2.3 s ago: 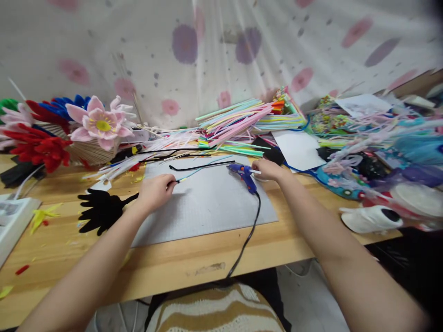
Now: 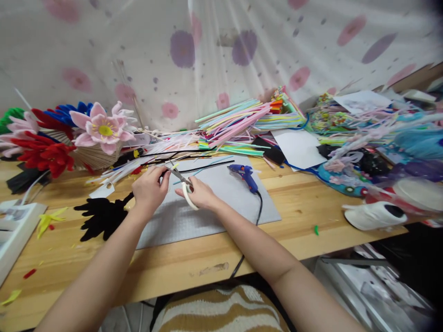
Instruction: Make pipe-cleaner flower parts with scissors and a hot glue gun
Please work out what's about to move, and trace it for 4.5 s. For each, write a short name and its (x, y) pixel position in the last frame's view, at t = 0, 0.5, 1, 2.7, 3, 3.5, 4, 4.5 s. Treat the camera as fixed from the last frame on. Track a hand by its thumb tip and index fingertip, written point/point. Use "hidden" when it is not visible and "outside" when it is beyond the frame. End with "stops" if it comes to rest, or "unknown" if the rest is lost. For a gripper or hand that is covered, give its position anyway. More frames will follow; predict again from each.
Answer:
black pipe-cleaner flower: (107, 215) (110, 211) (103, 219) (102, 213) (105, 205) (122, 169) (180, 144) (187, 145)
white-handled scissors: (183, 183) (179, 181) (178, 179) (186, 176) (192, 186) (202, 196) stops
left hand: (169, 172)/(168, 169) (170, 173)/(173, 171) (171, 170)/(174, 170) (171, 171)/(170, 170) (177, 176)/(174, 177) (192, 198)/(189, 198) unknown
right hand: (176, 191)/(186, 187) (172, 188)/(181, 179) (168, 185)/(177, 180) (176, 177)/(182, 180) (193, 191)/(196, 185) (187, 177)/(182, 182) (185, 177)/(186, 171) (184, 177)/(190, 171)

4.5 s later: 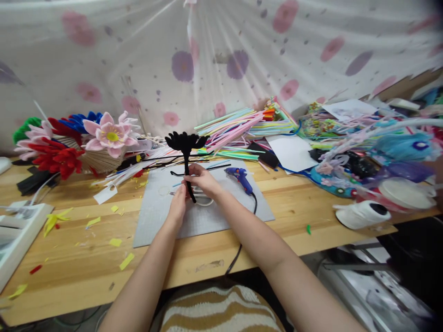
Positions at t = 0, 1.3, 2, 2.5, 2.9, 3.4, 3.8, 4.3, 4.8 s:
black pipe-cleaner flower: (186, 149) (190, 148) (194, 150) (174, 168) (126, 161) (150, 173) (139, 163) (148, 162) (141, 178)
white-handled scissors: (199, 197) (199, 197) (199, 197) (195, 196) (192, 195) (191, 173) (193, 165) (197, 168) (197, 168)
black pipe cleaner with a bent tip: (204, 170) (204, 170) (204, 170) (204, 170) (204, 170) (191, 161) stops
left hand: (185, 182)/(191, 187) (188, 182)/(188, 187) (189, 182)/(190, 190) (186, 171)/(186, 172) (145, 165)/(142, 172) (148, 183)/(146, 181) (149, 172)/(147, 175) (163, 168)/(164, 169) (168, 189)/(166, 189)
right hand: (182, 178)/(188, 173) (180, 148)/(192, 164) (182, 156)/(192, 167) (177, 182)/(185, 183) (203, 196)/(198, 191) (200, 175)/(195, 171) (199, 165)/(196, 162) (176, 195)/(177, 200) (177, 208)/(177, 214)

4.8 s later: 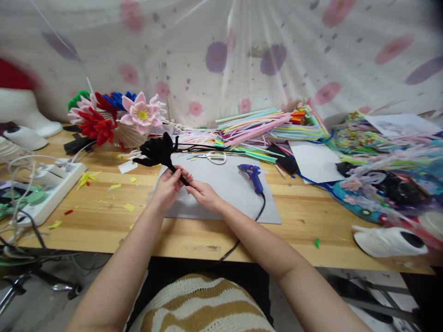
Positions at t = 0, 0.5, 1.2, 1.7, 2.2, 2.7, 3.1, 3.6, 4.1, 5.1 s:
black pipe-cleaner flower: (161, 154) (170, 158) (174, 161) (174, 167) (174, 165) (159, 147) (179, 156) (203, 161) (204, 163) (173, 150)
left hand: (182, 169)/(181, 169) (190, 171)/(188, 172) (192, 171)/(193, 173) (197, 179)/(193, 178) (196, 178)/(193, 176) (180, 166)/(177, 161) (179, 177)/(182, 175) (195, 178)/(201, 183) (197, 181)/(197, 186) (175, 167)/(179, 169)
right hand: (186, 188)/(186, 194) (191, 188)/(194, 196) (206, 173)/(201, 181) (201, 177)/(200, 180) (198, 182)/(196, 187) (194, 184)/(194, 182) (196, 180)/(193, 183) (197, 171)/(198, 175) (196, 172)/(198, 177) (193, 173)/(193, 177)

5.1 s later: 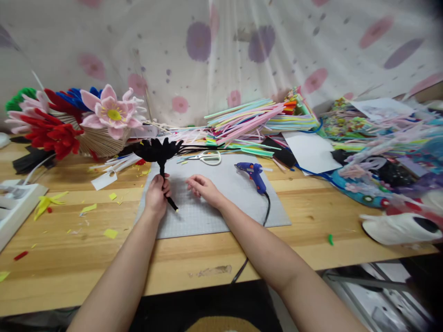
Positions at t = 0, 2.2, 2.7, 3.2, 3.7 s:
black pipe-cleaner flower: (159, 155) (156, 200) (165, 202) stops
left hand: (164, 176)/(169, 177) (151, 181)/(150, 183) (154, 186)/(155, 188) (149, 185)/(149, 189) (145, 191)/(144, 193)
right hand: (187, 181)/(186, 185) (200, 173)/(198, 177) (182, 195)/(183, 190) (206, 167)/(207, 172) (187, 188)/(198, 180)

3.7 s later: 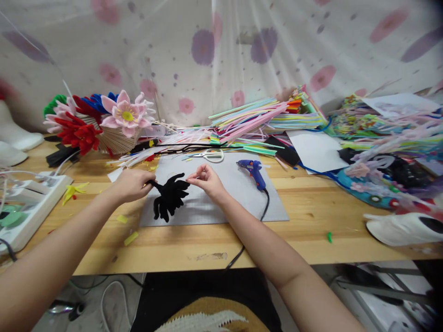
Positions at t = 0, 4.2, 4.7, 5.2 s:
black pipe-cleaner flower: (170, 196) hidden (167, 174) (166, 174)
right hand: (189, 180)/(199, 174) (181, 162)/(189, 160) (175, 172)/(181, 179) (179, 168)/(186, 176)

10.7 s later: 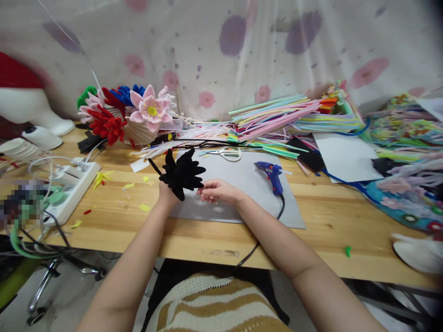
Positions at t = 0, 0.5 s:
right hand: (201, 191)/(198, 194) (208, 186)/(207, 193)

